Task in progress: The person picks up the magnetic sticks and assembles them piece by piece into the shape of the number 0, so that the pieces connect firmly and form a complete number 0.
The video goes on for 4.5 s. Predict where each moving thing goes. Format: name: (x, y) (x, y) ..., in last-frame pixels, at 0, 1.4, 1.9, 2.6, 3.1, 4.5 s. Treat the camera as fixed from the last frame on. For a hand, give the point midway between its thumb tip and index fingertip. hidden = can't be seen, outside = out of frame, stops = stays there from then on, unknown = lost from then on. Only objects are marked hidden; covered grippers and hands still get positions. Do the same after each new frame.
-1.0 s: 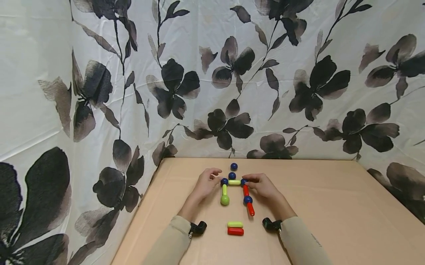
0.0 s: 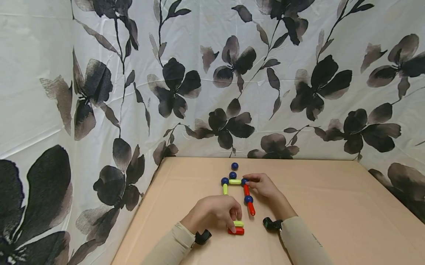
lime green magnetic stick: (236, 224) (227, 205) stops
left hand: (236, 227) (229, 213) (228, 213) (226, 176) stops
right hand: (244, 181) (244, 181) (244, 182) (244, 181) (244, 182) (231, 176)

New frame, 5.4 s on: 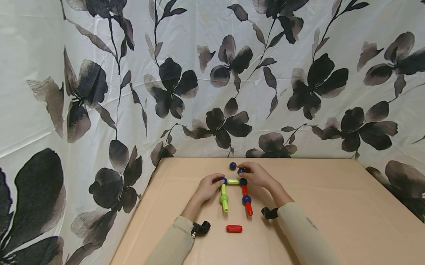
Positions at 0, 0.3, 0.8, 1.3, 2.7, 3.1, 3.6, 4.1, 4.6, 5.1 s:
blue magnetic ball: (241, 172) (243, 175) (249, 180) (250, 198) (252, 219) (248, 222) stops
right hand: (237, 172) (239, 175) (245, 183) (248, 202) (248, 222) (241, 190) (243, 178) stops

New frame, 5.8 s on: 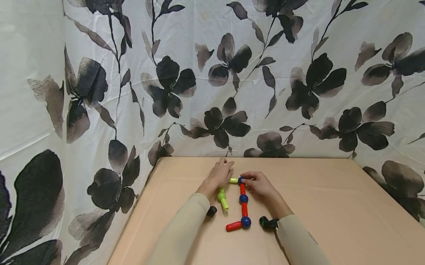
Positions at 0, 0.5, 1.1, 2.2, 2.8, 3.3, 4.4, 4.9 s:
blue magnetic ball: (230, 168) (229, 170) (229, 192) (225, 215) (223, 224) (221, 225) (221, 225) (218, 222)
left hand: (232, 169) (232, 169) (231, 195) (227, 221) (225, 226) (233, 226) (223, 179) (223, 179)

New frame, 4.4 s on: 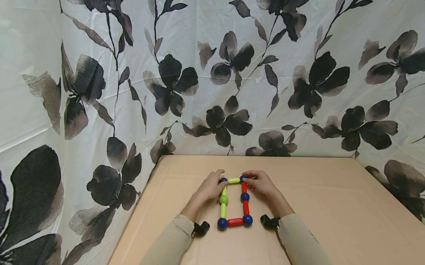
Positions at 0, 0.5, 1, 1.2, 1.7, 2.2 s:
blue magnetic ball: (222, 223) (220, 220) (219, 220) (219, 219) (219, 219) (221, 214)
right hand: (242, 178) (242, 178) (240, 179) (238, 180) (238, 193) (238, 192)

